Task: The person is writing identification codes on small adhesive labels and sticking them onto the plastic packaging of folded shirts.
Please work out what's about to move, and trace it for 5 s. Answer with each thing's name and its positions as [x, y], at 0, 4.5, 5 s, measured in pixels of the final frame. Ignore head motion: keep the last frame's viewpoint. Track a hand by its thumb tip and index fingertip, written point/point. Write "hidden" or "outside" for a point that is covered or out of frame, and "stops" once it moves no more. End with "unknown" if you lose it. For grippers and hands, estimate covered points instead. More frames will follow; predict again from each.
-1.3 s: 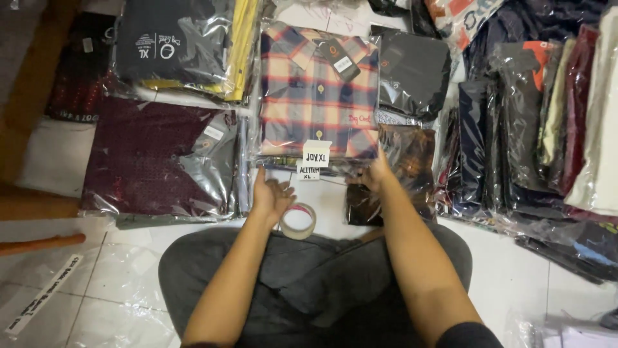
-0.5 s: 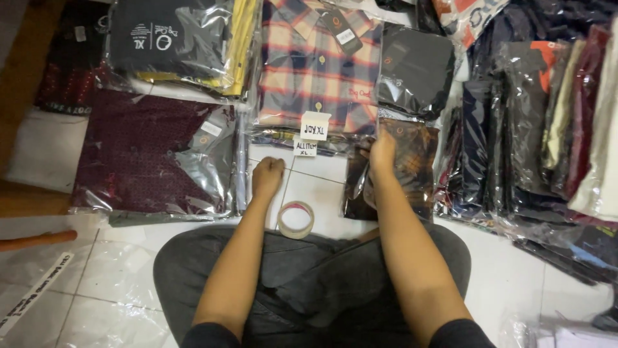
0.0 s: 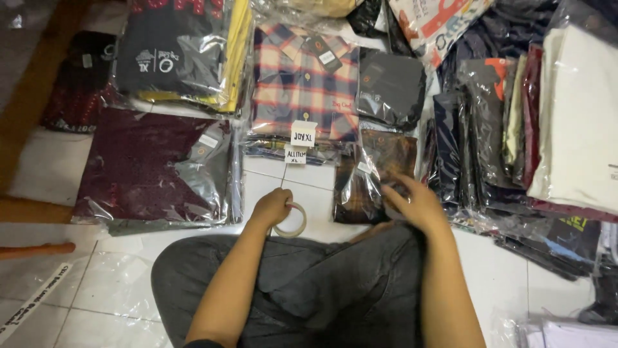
brown plaid shirt in plastic bag: [375, 176] [375, 176] [374, 193]
roll of clear tape: [289, 219] [327, 245] [309, 240]
left hand: [289, 208]/[290, 202] [339, 228]/[341, 209] [335, 225]/[350, 213]

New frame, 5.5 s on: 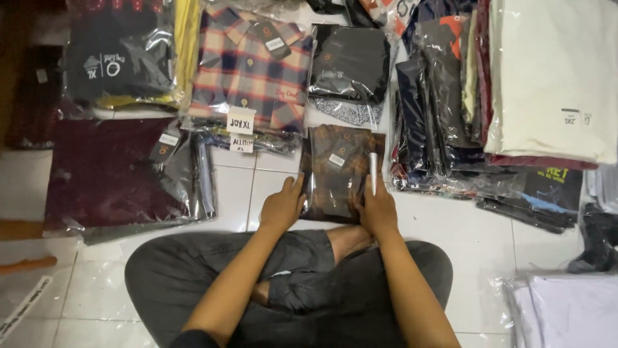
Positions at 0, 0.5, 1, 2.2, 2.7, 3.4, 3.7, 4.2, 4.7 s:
roll of clear tape: [278, 211] [263, 200] stops
white marker pen: [374, 174] [358, 164] [358, 166] [331, 172] [326, 177] [332, 178] [342, 179] [354, 177] [371, 171]
small white adhesive label: hidden hidden hidden hidden hidden [95, 270] [186, 228] [326, 197] [327, 191]
left hand: [304, 197]/[303, 172] [329, 185]/[324, 160] [322, 189]/[320, 162] [127, 255]/[117, 248] [121, 237]/[118, 245] [98, 263]/[95, 261] [188, 233]/[187, 231] [317, 207]/[320, 200] [324, 212]/[325, 197]
right hand: [358, 204]/[371, 175] [339, 188]/[354, 165] [339, 191]/[352, 167] [338, 191]/[342, 184] [332, 194]/[337, 191] [337, 196]/[339, 184] [340, 191]/[339, 187] [335, 199]/[345, 193] [358, 180]/[351, 186]

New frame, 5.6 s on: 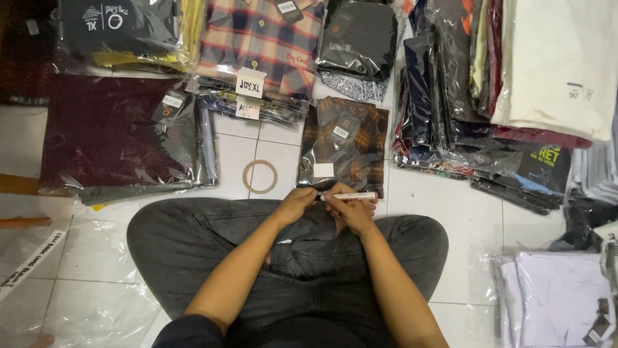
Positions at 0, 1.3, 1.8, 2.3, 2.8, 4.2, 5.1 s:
white marker pen: [351, 196] [367, 198] [357, 181] [344, 178] stops
black marker cap: [320, 197] [320, 183] [313, 177] [308, 171] stops
left hand: [314, 193]/[316, 204] [321, 194]/[320, 181] [316, 187]/[316, 170] [313, 181]/[312, 164] stops
right hand: [325, 196]/[328, 199] [348, 191]/[346, 190] [334, 180]/[337, 176] [323, 176]/[326, 174] stops

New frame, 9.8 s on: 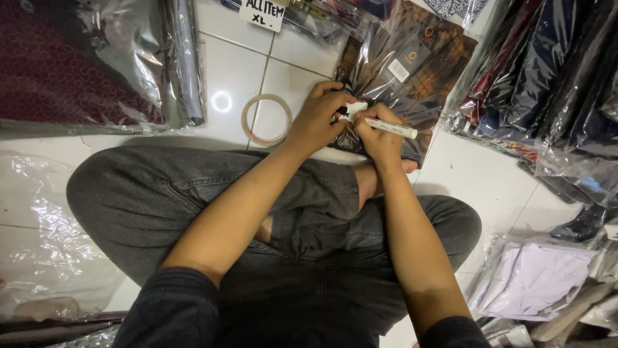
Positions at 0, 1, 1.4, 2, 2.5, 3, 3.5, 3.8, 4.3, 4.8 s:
white marker pen: [388, 127] [389, 126] [388, 124] [387, 124] [386, 125] [387, 125] [388, 126] [388, 126] [391, 126] [406, 127]
right hand: [357, 117]/[361, 119] [359, 115]/[362, 117] [358, 113]/[361, 115] [356, 113]/[360, 115] [354, 114]/[358, 115] [358, 114]/[361, 116] [354, 117]/[359, 118] [354, 116]/[359, 119] [361, 117]/[363, 119] [381, 114]/[381, 108]

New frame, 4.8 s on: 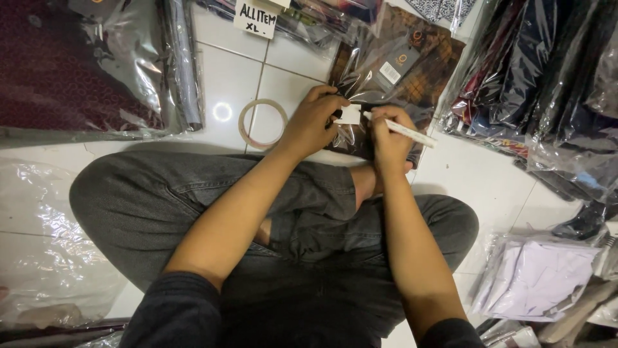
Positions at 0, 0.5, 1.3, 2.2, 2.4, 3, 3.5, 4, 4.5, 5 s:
white marker pen: [401, 129] [390, 126] [386, 124] [382, 126] [383, 126] [382, 126] stops
right hand: [377, 117]/[376, 111] [356, 117]/[361, 121] [354, 116]/[356, 122] [350, 119]/[353, 125] [352, 118]/[355, 124] [350, 119]/[353, 124] [352, 118]/[354, 123] [348, 120]/[351, 123] [350, 117]/[352, 120] [348, 115]/[352, 118]

